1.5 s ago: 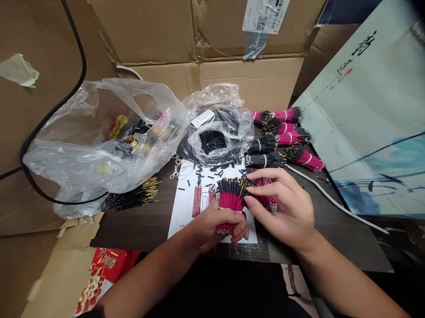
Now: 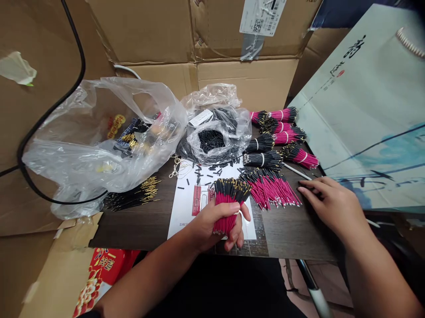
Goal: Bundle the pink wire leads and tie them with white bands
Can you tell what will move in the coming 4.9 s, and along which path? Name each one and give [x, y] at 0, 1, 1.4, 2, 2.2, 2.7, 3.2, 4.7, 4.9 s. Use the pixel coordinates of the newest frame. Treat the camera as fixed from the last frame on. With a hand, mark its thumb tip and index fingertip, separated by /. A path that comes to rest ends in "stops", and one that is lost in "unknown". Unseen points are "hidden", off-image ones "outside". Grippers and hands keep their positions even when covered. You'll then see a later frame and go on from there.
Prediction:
banded bundle of pink wire leads: [228, 205] [231, 208] [230, 206] [230, 204] [230, 203] [230, 204] [229, 205] [236, 201] [236, 200]
left hand: [239, 207]/[248, 221] [243, 211]/[252, 227] [245, 209]/[246, 222] [245, 203]/[244, 220] [236, 193]/[244, 219] [225, 188]/[251, 224] [238, 201]/[245, 224] [256, 217]/[249, 225] [257, 215]/[246, 220]
right hand: [301, 189]/[301, 184] [250, 190]/[253, 192] [248, 192]/[250, 195] [251, 198]/[246, 187] [240, 222]/[243, 181] [232, 231]/[266, 196] [234, 230]/[278, 194] [252, 245]/[257, 197] [264, 212]/[259, 198]

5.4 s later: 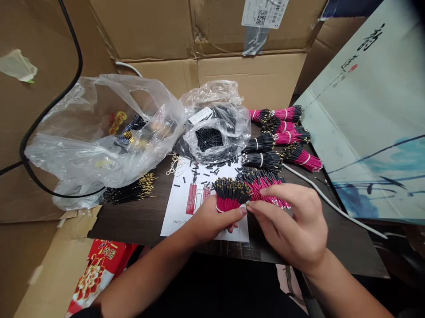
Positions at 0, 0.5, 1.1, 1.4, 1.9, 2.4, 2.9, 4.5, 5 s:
banded bundle of pink wire leads: [230, 197] [229, 196] [229, 196] [229, 196] [228, 197] [238, 217] [272, 206] [248, 115] [259, 118]
left hand: [248, 209]/[239, 219] [247, 211]/[238, 219] [243, 211]/[238, 219] [245, 209]/[237, 222] [246, 212]/[243, 221] [247, 219]/[242, 211] [269, 218]/[269, 195] [219, 174]/[219, 176] [230, 194]/[232, 189]
right hand: [259, 207]/[253, 205] [252, 216]/[240, 207] [247, 207]/[246, 204] [252, 206]/[250, 204] [250, 206]/[246, 191] [235, 237]/[228, 180] [276, 220]/[285, 176] [240, 89]/[246, 95] [273, 140]/[275, 121]

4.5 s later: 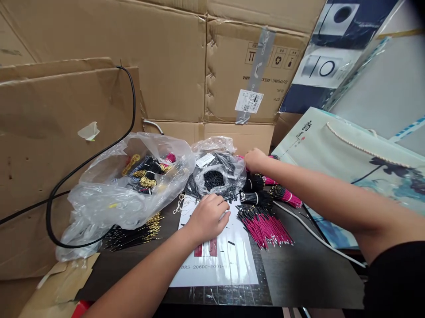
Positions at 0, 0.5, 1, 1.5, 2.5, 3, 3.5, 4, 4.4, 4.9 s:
banded bundle of pink wire leads: [244, 163] [253, 164] stops
left hand: [228, 212]/[227, 213] [239, 231]/[239, 226] [241, 235]/[246, 229] [240, 233]/[251, 215] [235, 222]/[245, 213] [236, 223]/[244, 214] [237, 230]/[247, 223] [236, 231]/[248, 221] [235, 228]/[247, 222] [234, 226]/[245, 219]
right hand: [238, 146]/[242, 149] [267, 184]/[266, 169] [248, 234]/[262, 210] [252, 235]/[259, 216] [257, 245]/[263, 222] [258, 248]/[263, 218] [259, 249]/[254, 220] [259, 249]/[260, 218] [259, 249]/[254, 220] [259, 250]/[256, 227]

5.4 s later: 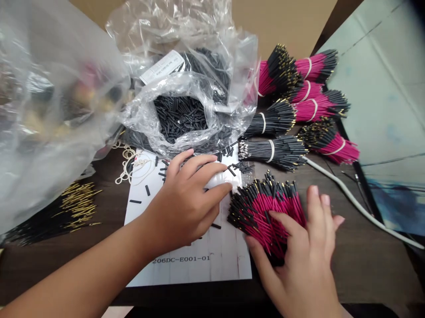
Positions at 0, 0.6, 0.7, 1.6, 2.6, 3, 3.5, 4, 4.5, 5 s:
pile of loose pink wire leads: [267, 215] [271, 241] [270, 246] [266, 267] [273, 266] [272, 260] [275, 253] [274, 278] hidden hidden
left hand: [217, 197]/[231, 190] [219, 238]/[223, 200] [221, 227]/[222, 202] [217, 218]/[220, 214] [228, 244]/[227, 213] [231, 248]/[221, 221] [235, 247]/[227, 223] outside/[231, 291] [108, 183]/[118, 185] [171, 262]/[184, 246]
right hand: [256, 235]/[272, 215] [253, 233]/[277, 201] [252, 233]/[276, 201] [257, 231]/[278, 195] [257, 233]/[280, 198] [254, 234]/[278, 197] [252, 234]/[275, 196] [265, 242]/[283, 206] [280, 250]/[289, 234] [270, 251]/[272, 244]

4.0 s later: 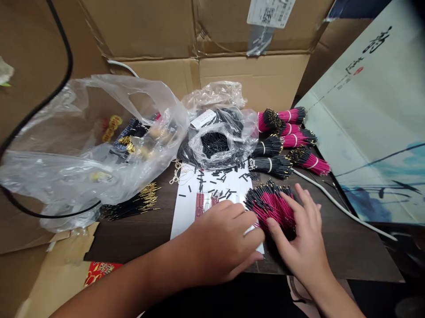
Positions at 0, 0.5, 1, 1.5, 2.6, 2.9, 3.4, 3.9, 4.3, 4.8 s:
pile of loose pink wire leads: [271, 207] [281, 222] stops
small bunch of pink wire leads: hidden [250, 221] [250, 221] [256, 224] [244, 225] [242, 230] [228, 216] [220, 203] [226, 209] [216, 204]
few pink wire leads: hidden hidden hidden hidden hidden hidden hidden hidden [270, 226] [239, 214]
left hand: [258, 254]/[251, 238] [173, 179]/[175, 182] [214, 221]/[220, 216] [254, 233]/[257, 218] [248, 239]/[252, 254] [252, 250]/[244, 265] [233, 227]/[236, 237] [225, 208]/[229, 215] [245, 216]/[245, 210] [234, 205]/[240, 206]
right hand: [271, 218]/[280, 194] [280, 222]/[286, 214] [275, 227]/[277, 224] [279, 226]/[277, 229] [265, 237]/[259, 226] [255, 250]/[240, 236] [272, 223]/[274, 206] [273, 220]/[271, 224] [270, 225]/[269, 230] [241, 224]/[241, 226]

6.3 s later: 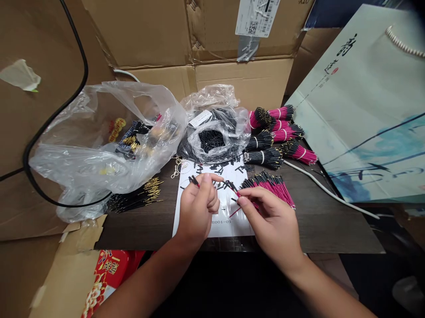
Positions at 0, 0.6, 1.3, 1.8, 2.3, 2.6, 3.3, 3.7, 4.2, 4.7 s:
small bunch of pink wire leads: [195, 183] [204, 187] [207, 187] [203, 188] [203, 203] [202, 202] [211, 197] [223, 213] [225, 215] [215, 199]
few pink wire leads: [236, 193] [237, 194] [240, 194] [238, 195] [240, 194] [238, 194] [225, 188] hidden hidden hidden
left hand: [208, 173]/[220, 181] [226, 180]/[227, 185] [229, 183]/[229, 188] [227, 184]/[229, 187] [231, 195]/[225, 177] [227, 192]/[224, 178] [232, 190]/[228, 212] [238, 206]/[235, 231] [235, 216]/[234, 239] [229, 199]/[220, 211]
right hand: [242, 199]/[237, 194] [242, 202]/[242, 190] [247, 197]/[251, 181] [245, 198]/[250, 180] [247, 197]/[252, 179] [245, 199]/[253, 180] [234, 198]/[236, 184] [245, 206]/[230, 183] [237, 242]/[223, 205] [259, 207]/[291, 175]

